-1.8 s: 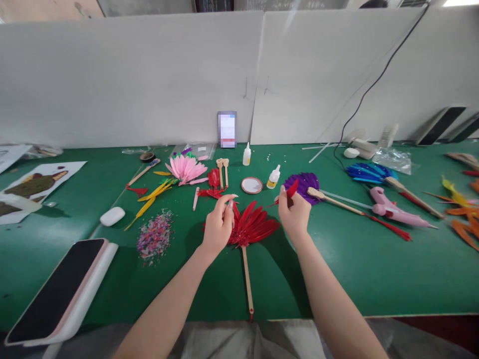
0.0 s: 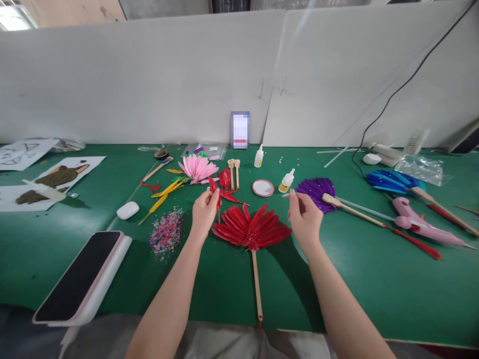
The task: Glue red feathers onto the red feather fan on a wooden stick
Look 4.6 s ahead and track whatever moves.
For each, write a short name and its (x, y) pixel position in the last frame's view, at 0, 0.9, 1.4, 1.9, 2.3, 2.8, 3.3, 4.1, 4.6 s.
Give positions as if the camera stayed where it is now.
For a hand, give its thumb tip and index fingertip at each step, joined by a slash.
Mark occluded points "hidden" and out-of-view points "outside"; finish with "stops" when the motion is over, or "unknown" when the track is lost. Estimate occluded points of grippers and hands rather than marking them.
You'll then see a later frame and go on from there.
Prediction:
single red feather: (214, 190) (203, 196) (208, 232) hidden hidden hidden hidden hidden hidden
white glue bottle with yellow label: (287, 182) (286, 179) (281, 216) (257, 204) (254, 212) (257, 221) (259, 216) (255, 216) (255, 217)
left hand: (219, 191)/(218, 206) (214, 192)/(210, 187) (289, 246)/(286, 206) (269, 211)/(266, 197) (261, 214)/(260, 201) (268, 230)/(271, 214) (268, 208)/(264, 189) (255, 215)/(254, 189) (258, 220)/(258, 197)
right hand: (292, 194)/(286, 197) (281, 182)/(284, 178) (281, 207)/(280, 203) (270, 219)/(267, 210) (253, 228)/(249, 217) (247, 230)/(242, 218) (248, 229)/(245, 218) (245, 224)/(243, 215) (245, 224)/(242, 215)

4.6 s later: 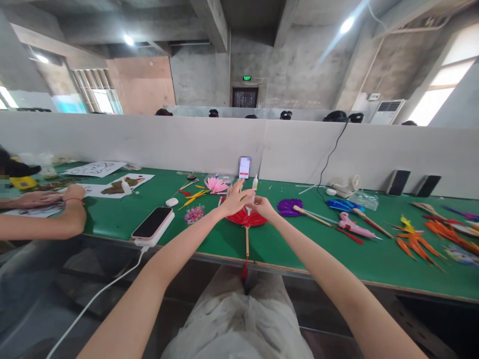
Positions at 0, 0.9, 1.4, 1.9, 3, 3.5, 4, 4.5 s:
left hand: (250, 192)/(251, 185) (249, 189)/(253, 184) (244, 191)/(247, 182) (246, 193)/(247, 182) (246, 187)/(248, 178) (252, 192)/(252, 188) (252, 190)/(252, 187) (250, 177)/(248, 172)

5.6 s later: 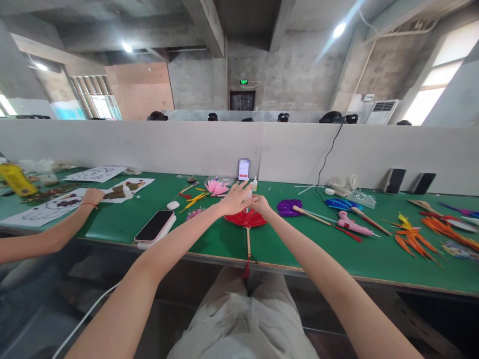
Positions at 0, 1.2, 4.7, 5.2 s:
left hand: (253, 191)/(252, 179) (235, 165)/(226, 146) (275, 179)/(274, 175) (278, 161)/(279, 168)

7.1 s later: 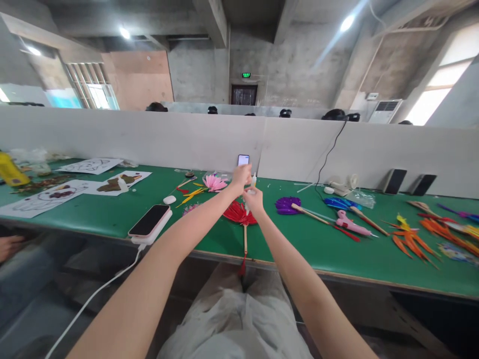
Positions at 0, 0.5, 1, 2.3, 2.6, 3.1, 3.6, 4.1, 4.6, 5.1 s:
white glue bottle with yellow label: (249, 199) (249, 191) (252, 193) (247, 195) (246, 193) (247, 192) (243, 193) (243, 187) (246, 187) (250, 191)
left hand: (251, 159)/(252, 160) (247, 181)/(249, 181) (256, 181)/(259, 181) (249, 175)/(252, 186) (250, 174)/(251, 186) (249, 178)/(251, 190) (240, 180)/(246, 189) (240, 173)/(246, 177) (236, 176)/(244, 176) (247, 184)/(253, 182)

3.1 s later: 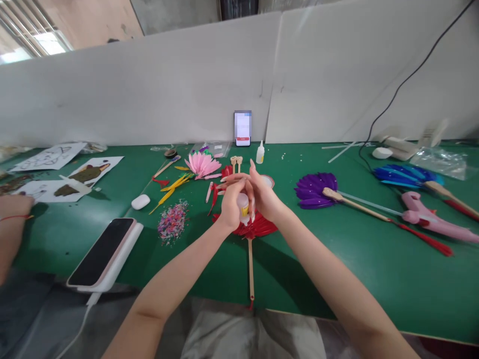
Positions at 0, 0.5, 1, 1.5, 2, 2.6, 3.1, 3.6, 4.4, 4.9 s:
white glue bottle with yellow label: (243, 206) (236, 207) (234, 198) (240, 196) (250, 201) (242, 208) (246, 206) stops
left hand: (245, 175)/(251, 200) (230, 178)/(241, 196) (225, 169)/(239, 173) (219, 176)/(238, 167) (241, 191)/(255, 177) (255, 219)/(260, 195) (257, 220)/(261, 194) (259, 218)/(261, 195) (258, 213)/(265, 193) (258, 213)/(264, 191)
right hand: (248, 165)/(228, 181) (237, 176)/(228, 186) (232, 211)/(232, 198) (239, 194)/(235, 197) (248, 201)/(239, 199) (239, 220)/(235, 208) (242, 216)/(241, 212) (251, 215)/(247, 213) (249, 214)/(243, 210) (243, 215)/(240, 205)

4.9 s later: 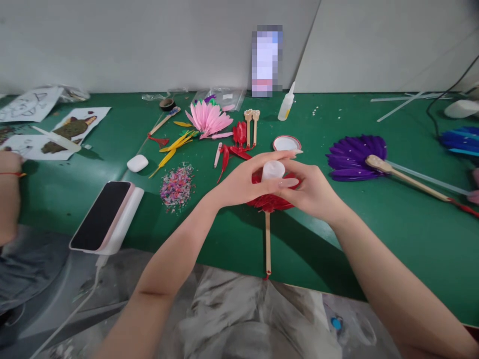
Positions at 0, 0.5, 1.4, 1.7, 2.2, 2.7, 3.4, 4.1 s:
left hand: (292, 186)/(301, 154) (289, 197)/(295, 159) (288, 194)/(298, 158) (286, 202)/(296, 157) (285, 197)/(295, 160) (285, 178)/(295, 156) (289, 188)/(291, 159) (285, 190)/(290, 165)

